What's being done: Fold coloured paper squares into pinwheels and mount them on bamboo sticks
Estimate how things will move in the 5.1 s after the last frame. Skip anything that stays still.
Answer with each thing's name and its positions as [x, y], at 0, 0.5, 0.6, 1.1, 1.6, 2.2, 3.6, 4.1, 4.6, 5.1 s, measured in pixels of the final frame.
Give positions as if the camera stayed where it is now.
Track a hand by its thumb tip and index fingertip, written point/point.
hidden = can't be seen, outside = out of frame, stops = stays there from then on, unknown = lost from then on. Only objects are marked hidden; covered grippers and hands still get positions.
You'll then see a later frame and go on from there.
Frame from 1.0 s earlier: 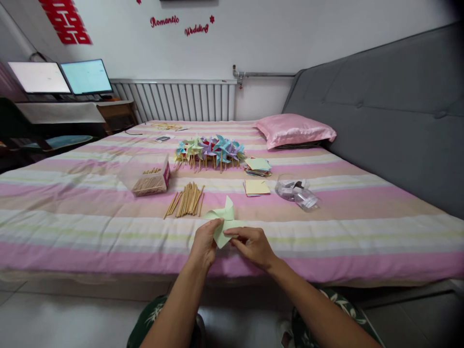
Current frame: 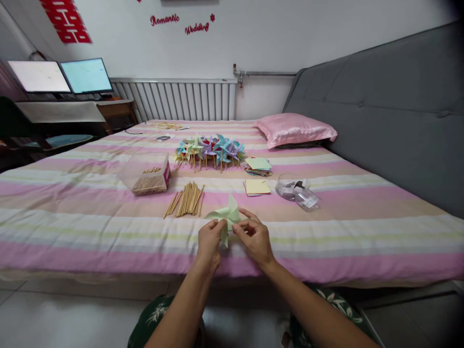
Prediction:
small clear adhesive dot: hidden hidden hidden hidden hidden hidden [298, 205] [252, 222] [255, 219] [251, 219]
right hand: [234, 225]/[234, 229] [236, 221]/[235, 226] [236, 221]/[235, 227] [235, 221]/[234, 226] [248, 215]/[249, 216] [321, 205]/[315, 202] [299, 208]/[297, 210] [254, 222]/[251, 219] [260, 221]/[254, 217] [255, 219]/[252, 218]

